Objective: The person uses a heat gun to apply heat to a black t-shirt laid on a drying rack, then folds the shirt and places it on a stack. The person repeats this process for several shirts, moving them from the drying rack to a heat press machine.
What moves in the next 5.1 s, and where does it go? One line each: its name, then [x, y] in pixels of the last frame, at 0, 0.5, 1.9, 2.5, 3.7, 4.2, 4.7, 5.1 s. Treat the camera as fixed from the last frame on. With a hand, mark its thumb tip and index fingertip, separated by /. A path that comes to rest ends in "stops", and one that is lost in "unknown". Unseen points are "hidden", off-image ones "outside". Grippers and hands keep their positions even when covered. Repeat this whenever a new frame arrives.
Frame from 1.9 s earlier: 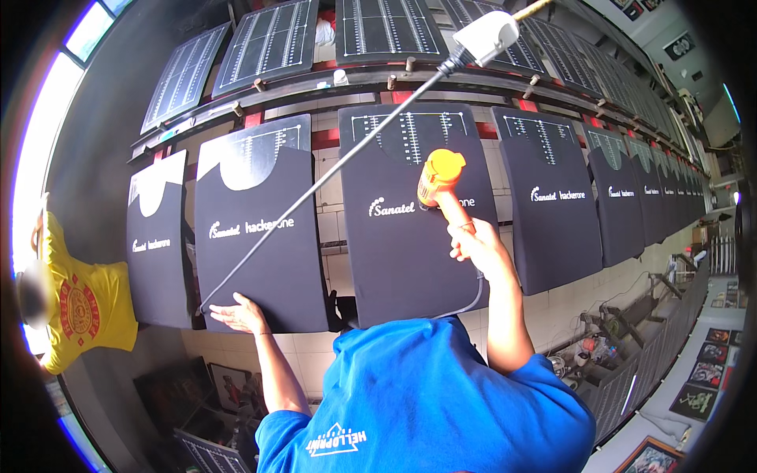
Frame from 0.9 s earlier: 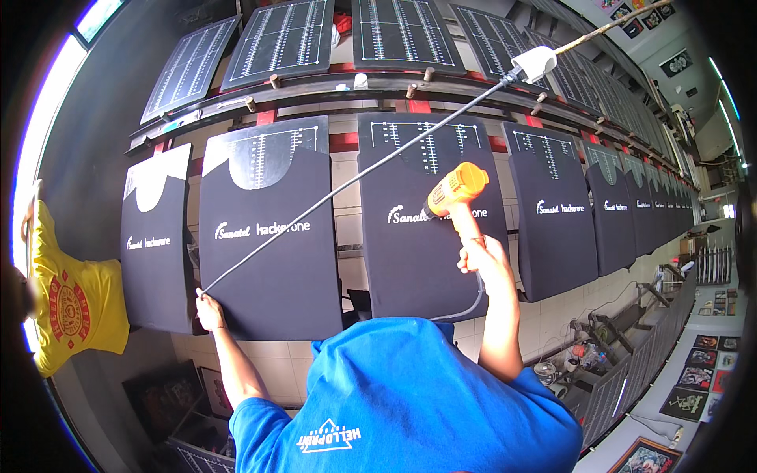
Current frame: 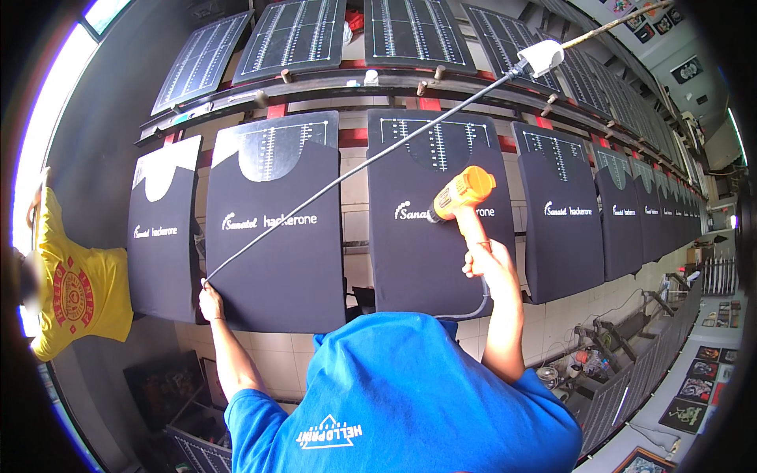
orange heat gun: [464, 197] [458, 194] [433, 195] [423, 196] [413, 194] [417, 185] [429, 182] [439, 192]
grey power cord with white socket: [362, 167] [363, 171] [367, 174] [365, 174] [365, 176] [366, 179] [368, 180] [359, 230]
left hand: [204, 279]/[210, 291] [204, 277]/[210, 290] [206, 277]/[212, 290] [205, 278]/[211, 289] [206, 278]/[211, 289] [204, 278]/[210, 289] [207, 292]/[209, 298] [199, 339]/[213, 347]
right hand: [470, 242]/[470, 249] [460, 239]/[460, 247] [447, 240]/[448, 245] [436, 242]/[438, 247] [429, 239]/[431, 243] [428, 229]/[429, 232] [440, 226]/[440, 232] [452, 237]/[448, 238]

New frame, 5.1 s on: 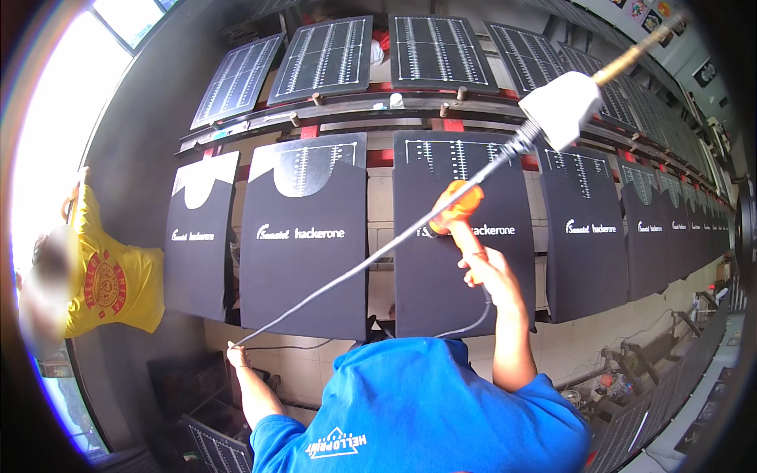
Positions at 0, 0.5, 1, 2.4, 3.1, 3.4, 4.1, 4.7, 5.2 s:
orange heat gun: [457, 210] [415, 244] [330, 223] [337, 222] [332, 228] [327, 225] [316, 225] [311, 223] [307, 223]
grey power cord with white socket: [390, 246] [340, 181] [315, 187] [326, 193] [333, 208] [320, 194] [322, 193] [337, 214] [331, 205]
left hand: [227, 337]/[239, 346] [194, 311]/[201, 320] [183, 297]/[189, 313] stops
right hand: [467, 253]/[464, 254] [412, 289]/[412, 291] [321, 260]/[331, 259] [329, 259]/[334, 260] [325, 263]/[330, 266] [322, 262]/[326, 266] [311, 262]/[317, 265] [305, 262]/[314, 264] [301, 260]/[310, 262]

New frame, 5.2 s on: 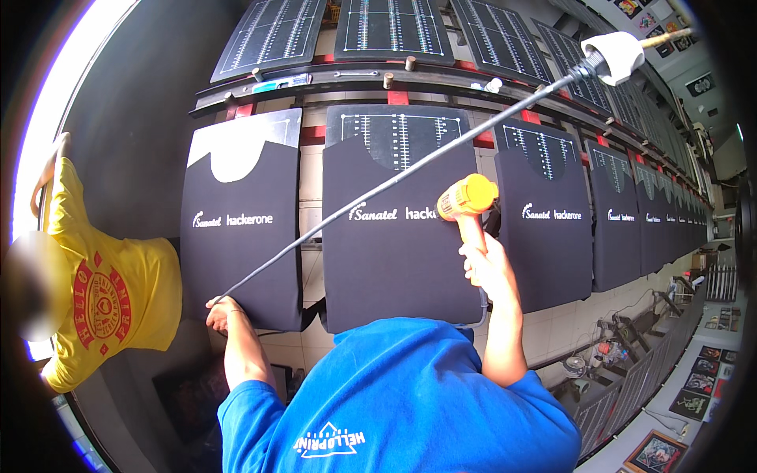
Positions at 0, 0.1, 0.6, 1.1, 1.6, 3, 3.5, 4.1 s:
orange heat gun: [467, 205] [463, 204] [456, 203] [456, 195] [449, 204] [434, 199] [426, 195] [429, 204]
grey power cord with white socket: [395, 181] [399, 187] [386, 173] [395, 197] [394, 177] [387, 184] [365, 152] [352, 139]
left hand: [208, 304]/[212, 326] [208, 305]/[213, 327] [209, 304]/[212, 326] [208, 305]/[214, 325] [207, 305]/[213, 325] [180, 304]/[178, 305] [179, 279]/[180, 280] [184, 269]/[183, 274]
right hand: [466, 247]/[467, 248] [465, 247]/[466, 249] [458, 247]/[459, 247] [454, 236]/[455, 236] [454, 246]/[453, 247] [432, 239]/[434, 236] [422, 235]/[426, 232] [425, 247]/[429, 245]

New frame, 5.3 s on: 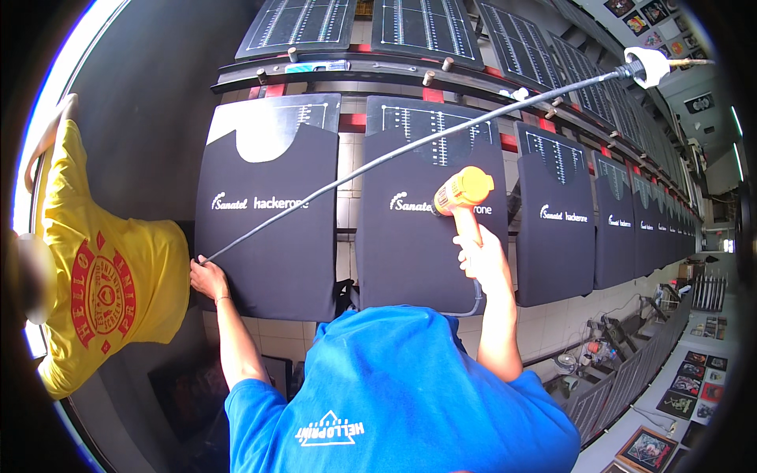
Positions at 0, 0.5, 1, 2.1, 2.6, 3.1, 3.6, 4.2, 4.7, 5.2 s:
orange heat gun: [462, 196] [454, 195] [452, 193] [441, 190] [438, 189] [427, 188] [425, 185] [414, 191] [421, 180] [435, 177]
grey power cord with white socket: [405, 149] [400, 151] [395, 144] [398, 146] [404, 159] [402, 150] [401, 156] [403, 162] [397, 154] [398, 195]
left hand: [201, 256]/[193, 260] [200, 258]/[193, 260] [201, 259]/[192, 260] [201, 260]/[193, 260] [202, 260]/[193, 260] [202, 261]/[193, 262] [202, 261]/[193, 262] [203, 261]/[194, 262] [201, 260]/[194, 261] [186, 301]/[183, 300]
right hand: [461, 237]/[460, 236] [457, 237]/[455, 234] [458, 231]/[454, 231] [443, 234]/[441, 226] [439, 233]/[439, 226] [430, 232]/[431, 225] [428, 229]/[428, 220] [422, 237]/[422, 229] [426, 222]/[428, 219] [439, 221]/[438, 211]

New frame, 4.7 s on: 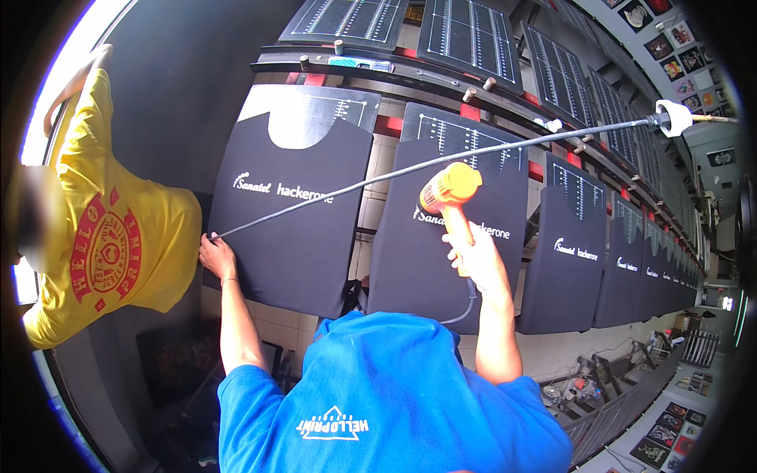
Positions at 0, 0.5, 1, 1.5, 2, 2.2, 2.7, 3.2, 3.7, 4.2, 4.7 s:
orange heat gun: [451, 194] [464, 194] [465, 194] [337, 203] [342, 180] [347, 181] [344, 181] [346, 183] [336, 181] [333, 178] [322, 177]
grey power cord with white socket: [426, 163] [420, 204] [430, 235] [413, 217] [407, 222] [411, 222] [416, 243] [415, 232] [415, 244] stops
left hand: [213, 234]/[205, 234] [190, 273]/[186, 271] [184, 292]/[183, 291] [194, 261]/[196, 260] [206, 253]/[209, 260] [207, 254]/[209, 262] [204, 258]/[208, 262] stops
right hand: [449, 236]/[451, 233] [462, 237]/[461, 227] [462, 236]/[462, 228] [335, 268]/[345, 248] [340, 223]/[344, 227] [341, 226]/[345, 230] [344, 232]/[347, 219] [340, 225]/[346, 226] [339, 230]/[339, 221] [333, 224]/[336, 216] [320, 219]/[327, 214]

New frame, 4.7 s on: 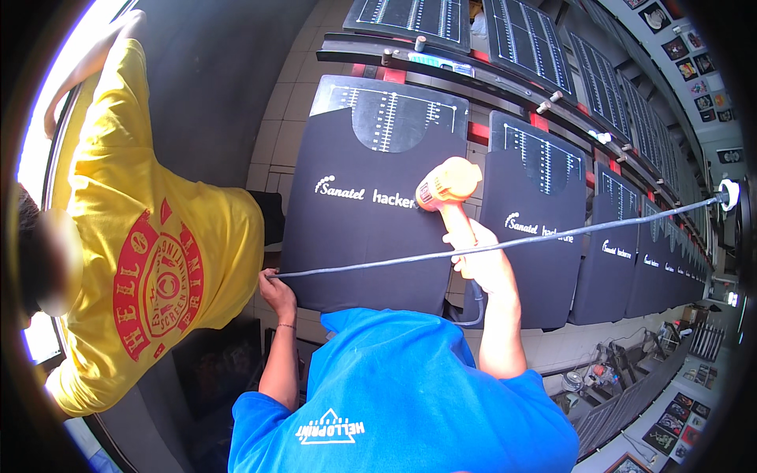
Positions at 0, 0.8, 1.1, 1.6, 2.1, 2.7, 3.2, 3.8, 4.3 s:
orange heat gun: [448, 190] [439, 186] [431, 185] [422, 179] [416, 181] [409, 183] [401, 175] [389, 166] [391, 169]
right hand: [453, 235]/[449, 228] [443, 236]/[440, 222] [443, 230]/[437, 226] [430, 221]/[428, 224] [428, 224]/[425, 224] [416, 227]/[416, 226] [410, 221]/[411, 217] [403, 210]/[406, 206] [409, 214]/[408, 211]

